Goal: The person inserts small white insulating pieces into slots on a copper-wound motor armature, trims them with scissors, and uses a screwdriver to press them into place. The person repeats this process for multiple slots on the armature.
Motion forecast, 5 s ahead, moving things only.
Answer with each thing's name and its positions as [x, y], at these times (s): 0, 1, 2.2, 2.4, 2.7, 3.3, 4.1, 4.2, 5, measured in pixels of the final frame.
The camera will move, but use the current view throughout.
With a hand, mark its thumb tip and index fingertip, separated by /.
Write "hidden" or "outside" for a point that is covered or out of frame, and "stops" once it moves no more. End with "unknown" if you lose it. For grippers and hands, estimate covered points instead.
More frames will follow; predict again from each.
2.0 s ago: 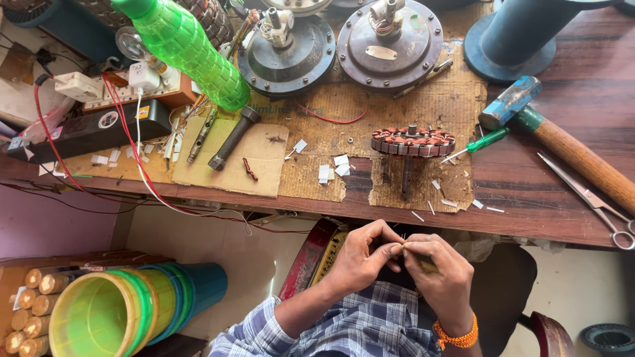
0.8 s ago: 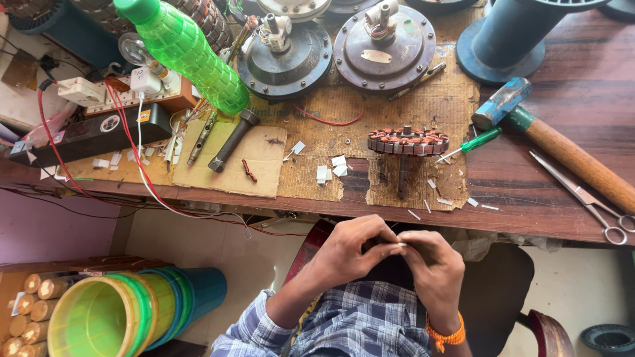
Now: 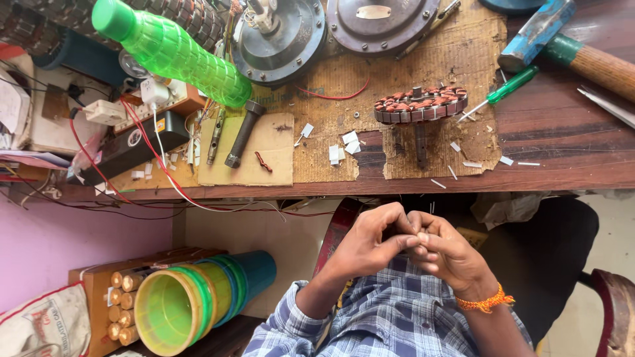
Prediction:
copper-wound motor armature: [421, 107] [428, 120] [431, 118] [427, 118] [419, 121] [428, 124] [437, 118] [440, 117] [433, 130]
small white insulating piece: [417, 236] [508, 223] [444, 124] [443, 122] [432, 122] [433, 127] [439, 121] [439, 119] [436, 134]
left hand: [414, 238]/[408, 231] [426, 132]/[428, 60] [433, 135]/[436, 98] [434, 134]/[437, 97] [423, 136]/[424, 75] [431, 133]/[440, 109] [440, 126]/[444, 104] [445, 124]/[447, 103] [438, 147]/[442, 111]
right hand: [423, 235]/[419, 231] [505, 222]/[510, 217] [457, 122]/[453, 117] [455, 122]/[450, 114] [442, 124]/[443, 114] [443, 128]/[444, 126] [465, 132]/[439, 120] [462, 131]/[439, 121] [440, 132]/[447, 116]

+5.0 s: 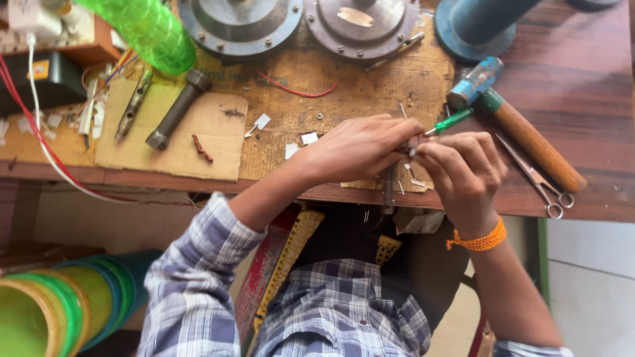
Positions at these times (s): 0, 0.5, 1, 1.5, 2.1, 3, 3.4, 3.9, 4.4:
copper-wound motor armature: [399, 147] [393, 156] [393, 166] [395, 170] [398, 170] [395, 164] [405, 150] [411, 154] [398, 162]
small white insulating piece: [413, 152] [400, 163] [395, 180] [400, 188] [401, 189] [403, 182] [412, 156] [410, 162] [405, 172]
left hand: [407, 164]/[416, 131] [399, 174]/[396, 133] [397, 183]/[384, 153] [401, 191]/[388, 162] [402, 191]/[392, 165] [405, 183]/[400, 159] [406, 175]/[409, 134] [407, 172]/[413, 132] [400, 178]/[405, 147]
right hand: [416, 151]/[428, 137] [400, 165]/[414, 136] [395, 180]/[410, 148] [396, 186]/[411, 160] [398, 190]/[412, 164] [398, 182]/[411, 159] [415, 160]/[423, 135] [407, 159]/[420, 136] [447, 130]/[445, 120]

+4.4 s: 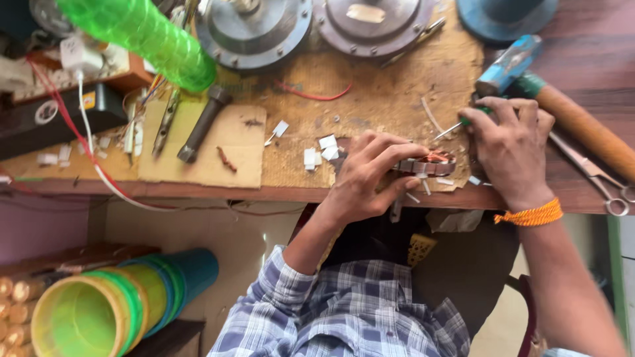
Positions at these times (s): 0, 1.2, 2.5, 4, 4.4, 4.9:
copper-wound motor armature: [414, 165] [425, 167] [414, 178] [419, 168] [419, 155] [390, 137]
small white insulating piece: [422, 175] [441, 180] [418, 200] hidden hidden hidden
green-handled screwdriver: [467, 121] [460, 187] [450, 210] [454, 204] [459, 201] [420, 218]
left hand: [417, 181]/[420, 149] [436, 185]/[436, 154] [418, 200]/[413, 169] [427, 196]/[416, 170] [412, 173]/[391, 129] [394, 150]/[362, 136]
right hand: [473, 124]/[469, 113] [473, 198]/[459, 171] [424, 200]/[434, 172] [429, 187]/[436, 168] [427, 183]/[444, 158] [398, 208]/[404, 179]

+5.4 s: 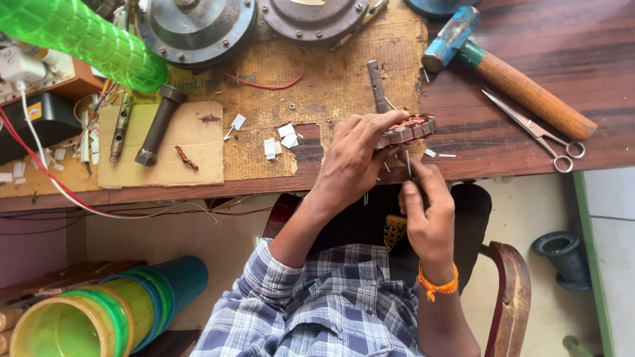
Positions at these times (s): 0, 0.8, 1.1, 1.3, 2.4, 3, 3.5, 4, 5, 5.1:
copper-wound motor armature: [399, 133] [401, 138] [401, 136] [400, 135] [399, 134] [392, 140] [387, 134] [389, 137] [365, 107] [369, 110]
small white insulating piece: hidden hidden [397, 137] [397, 136] [394, 130] [403, 133] [394, 125] [396, 129] [443, 105] [458, 92]
green-handled screwdriver: [410, 175] [413, 173] [399, 172] [397, 175] [399, 171] hidden hidden hidden [433, 96] [433, 96]
left hand: [394, 149]/[400, 115] [394, 158]/[403, 119] [396, 154]/[403, 119] [395, 156]/[401, 120] [395, 154]/[398, 119] [398, 157]/[385, 130] [392, 152]/[378, 124] [393, 154]/[379, 129] [339, 106]/[357, 85] [343, 114]/[364, 95]
right hand: [409, 181]/[406, 154] [410, 171]/[404, 157] [401, 172]/[392, 160] [397, 173]/[388, 160] [402, 175]/[397, 163] [412, 129]/[404, 111] [401, 117]/[400, 110] [399, 126]/[398, 119] [445, 106]/[448, 99] [459, 92]/[460, 89]

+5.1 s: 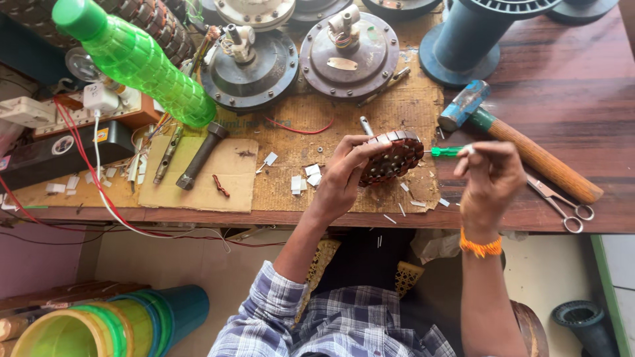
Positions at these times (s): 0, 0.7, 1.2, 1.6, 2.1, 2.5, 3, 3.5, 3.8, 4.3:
copper-wound motor armature: [391, 159] [385, 167] [395, 165] [381, 161] [398, 178] [384, 193] [367, 179] [380, 182] [389, 181] [385, 166]
small white insulating piece: [470, 150] [408, 137] [408, 138] [399, 135] [464, 158] [413, 200] [375, 194] [387, 193] [404, 194] [394, 188]
left hand: [368, 160]/[387, 146] [257, 220]/[253, 207] [395, 160]/[392, 148] [388, 173]/[382, 144] [395, 185]/[389, 164] [382, 200]/[375, 179] [368, 189]/[356, 171] [381, 191]/[371, 169] [390, 200]/[388, 159] [382, 178]/[382, 145]
right hand: [472, 150]/[473, 147] [412, 132]/[416, 129] [414, 136]/[419, 138] [405, 132]/[411, 132] [464, 158]/[471, 157] [411, 199]/[421, 197] [374, 192]/[382, 191] [392, 190]/[402, 188] [405, 198]/[416, 192] [397, 188]/[407, 183]

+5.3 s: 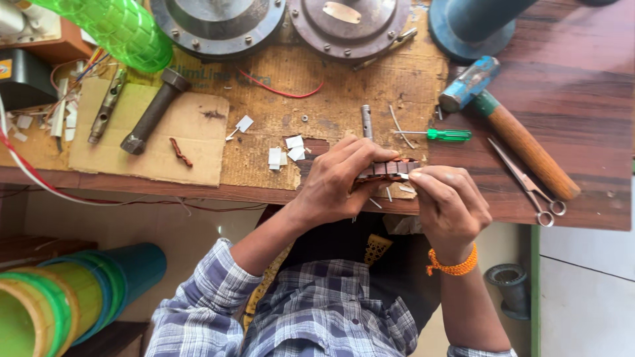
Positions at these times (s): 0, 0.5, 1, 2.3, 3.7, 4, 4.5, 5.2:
copper-wound motor armature: [385, 172] [380, 171] [378, 173] [386, 170] [389, 182] [387, 192] [381, 188] [378, 186]
small white insulating piece: [404, 177] [396, 180] [392, 180] [394, 179] [398, 192] [388, 202] [385, 197] [383, 198]
left hand: [384, 184]/[393, 153] [387, 185]/[396, 157] [387, 187]/[396, 156] [393, 188]/[394, 155] [379, 192]/[401, 163] [388, 214]/[395, 171] [383, 207]/[386, 169] [382, 198]/[379, 170]
right hand: [410, 173]/[413, 172] [406, 178]/[405, 173] [400, 180]/[405, 172] [405, 178]/[403, 175] [399, 192]/[413, 166] [396, 205]/[409, 173] [384, 210]/[402, 177] [381, 201]/[397, 172]

